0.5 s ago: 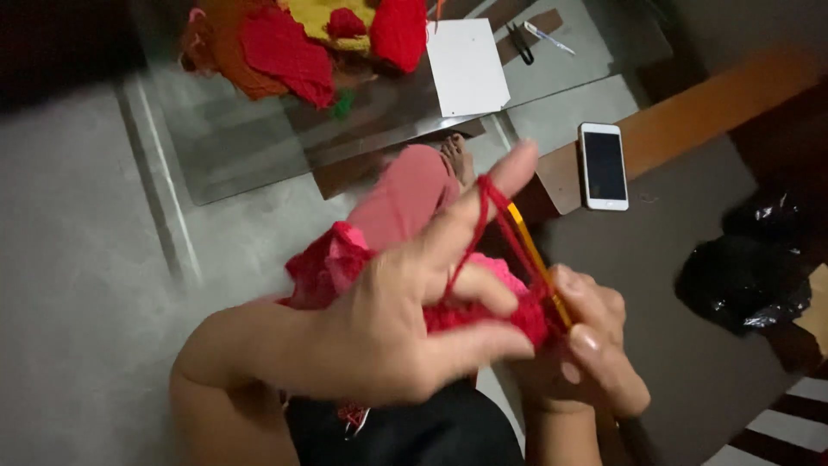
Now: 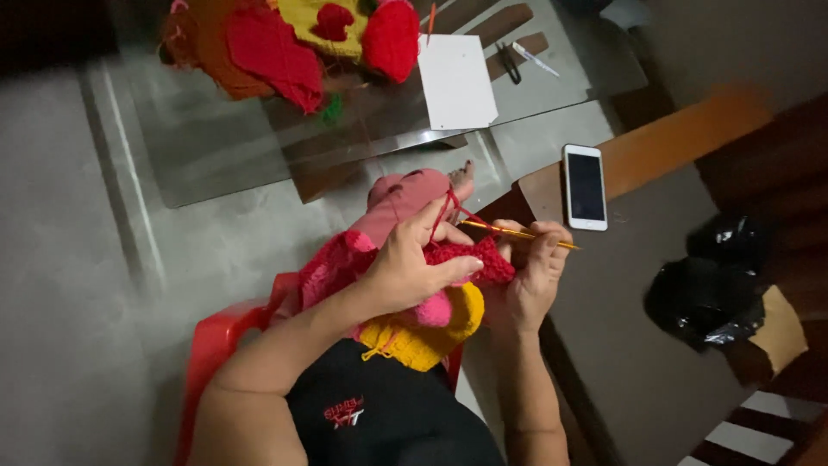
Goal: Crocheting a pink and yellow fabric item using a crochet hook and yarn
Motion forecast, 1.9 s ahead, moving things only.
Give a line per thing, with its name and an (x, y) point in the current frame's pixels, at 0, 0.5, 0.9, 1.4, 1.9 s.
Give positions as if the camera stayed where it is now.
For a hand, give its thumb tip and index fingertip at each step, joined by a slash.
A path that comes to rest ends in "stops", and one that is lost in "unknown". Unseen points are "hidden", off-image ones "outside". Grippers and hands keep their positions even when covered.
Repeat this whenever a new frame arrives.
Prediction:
gold crochet hook: (520, 234) (536, 245) (524, 274) (502, 279) (541, 243)
left hand: (475, 266)/(467, 180) (462, 257)/(455, 196) (465, 258)/(453, 183) (456, 263)/(448, 189) (466, 271)/(469, 206)
right hand: (561, 237)/(540, 228) (561, 244)/(536, 240) (501, 251)/(495, 244) (473, 254)/(469, 248) (538, 238)/(521, 233)

